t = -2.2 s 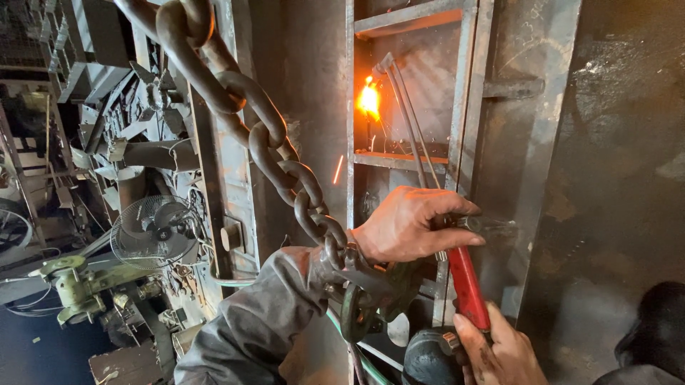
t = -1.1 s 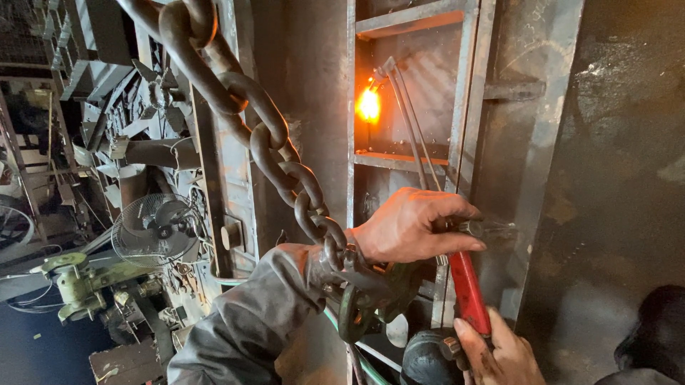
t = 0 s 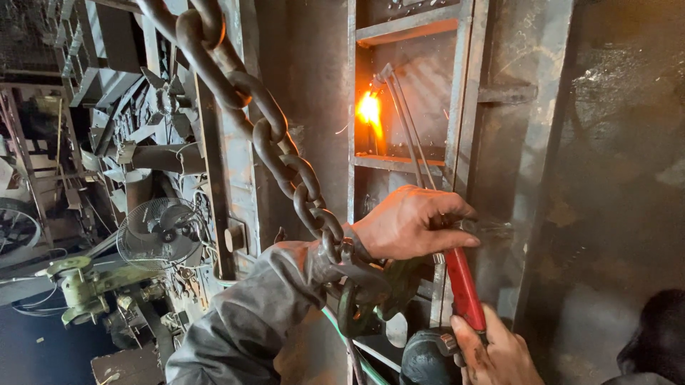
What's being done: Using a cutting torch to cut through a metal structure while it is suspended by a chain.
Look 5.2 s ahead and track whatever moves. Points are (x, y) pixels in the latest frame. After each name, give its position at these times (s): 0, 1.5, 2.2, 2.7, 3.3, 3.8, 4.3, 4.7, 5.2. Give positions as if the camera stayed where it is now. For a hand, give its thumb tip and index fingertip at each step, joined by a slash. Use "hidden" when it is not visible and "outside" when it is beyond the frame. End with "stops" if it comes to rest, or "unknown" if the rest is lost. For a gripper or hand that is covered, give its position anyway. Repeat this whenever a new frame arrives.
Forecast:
right hand: (460, 334)/(458, 307) (454, 311)/(461, 317) (453, 316)/(463, 310) (458, 320)/(461, 312) (453, 317)/(464, 311) (453, 316)/(465, 311) (449, 315)/(461, 313) (448, 315)/(461, 314) (456, 320)/(465, 316)

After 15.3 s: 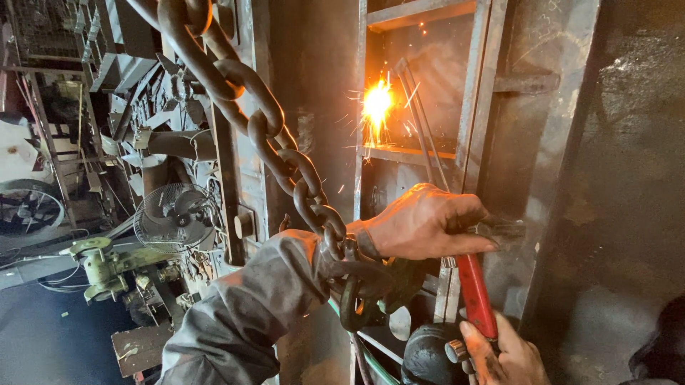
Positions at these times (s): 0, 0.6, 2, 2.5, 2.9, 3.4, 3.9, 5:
cutting torch with red handle: (461, 237) (460, 237) (455, 237) (455, 240) (459, 242) (457, 240) (459, 245) (469, 253)
left hand: (486, 251)/(479, 223) (486, 250)/(482, 223) (482, 250)/(477, 220) (482, 257)/(479, 222) (486, 262)/(480, 227) (485, 259)/(483, 224) (484, 267)/(481, 230) (476, 273)/(493, 240)
right hand: (462, 318)/(473, 313) (459, 317)/(468, 317) (460, 320)/(468, 309) (468, 327)/(471, 317) (460, 326)/(470, 321) (464, 329)/(465, 320) (464, 340)/(468, 326) (468, 344)/(485, 325)

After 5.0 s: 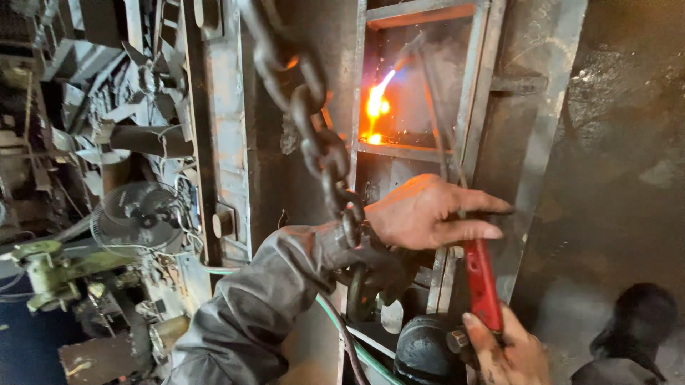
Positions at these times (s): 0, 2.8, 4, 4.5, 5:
cutting torch with red handle: (472, 227) hidden hidden hidden (553, 342)
red metal lifting clamp: hidden (356, 372) outside outside outside
left hand: (493, 241)/(505, 209) (373, 365)/(353, 356) outside outside outside

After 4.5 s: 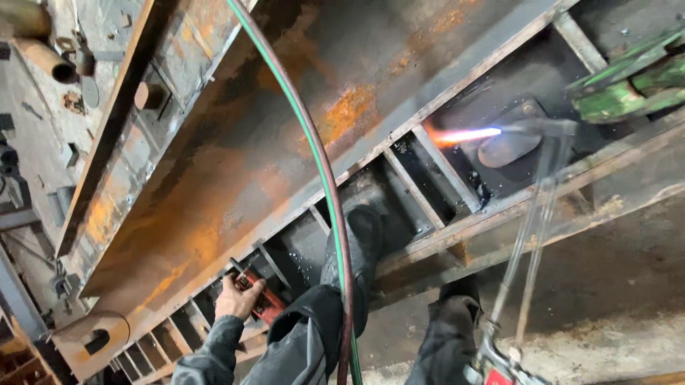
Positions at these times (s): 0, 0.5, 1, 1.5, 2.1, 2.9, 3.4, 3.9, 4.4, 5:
cutting torch with red handle: hidden (462, 276) (453, 265) (479, 258) (502, 247) (483, 223) (506, 230) (497, 215) (511, 220) (495, 210)
left hand: (262, 277)/(233, 272) (265, 272)/(233, 260) (253, 255)/(216, 250) (264, 217)/(253, 203) (376, 306)/(368, 283) (471, 287)/(488, 233) (529, 305)/(579, 247) (564, 278)/(600, 237) (574, 277)/(620, 245) (570, 271)/(615, 239)

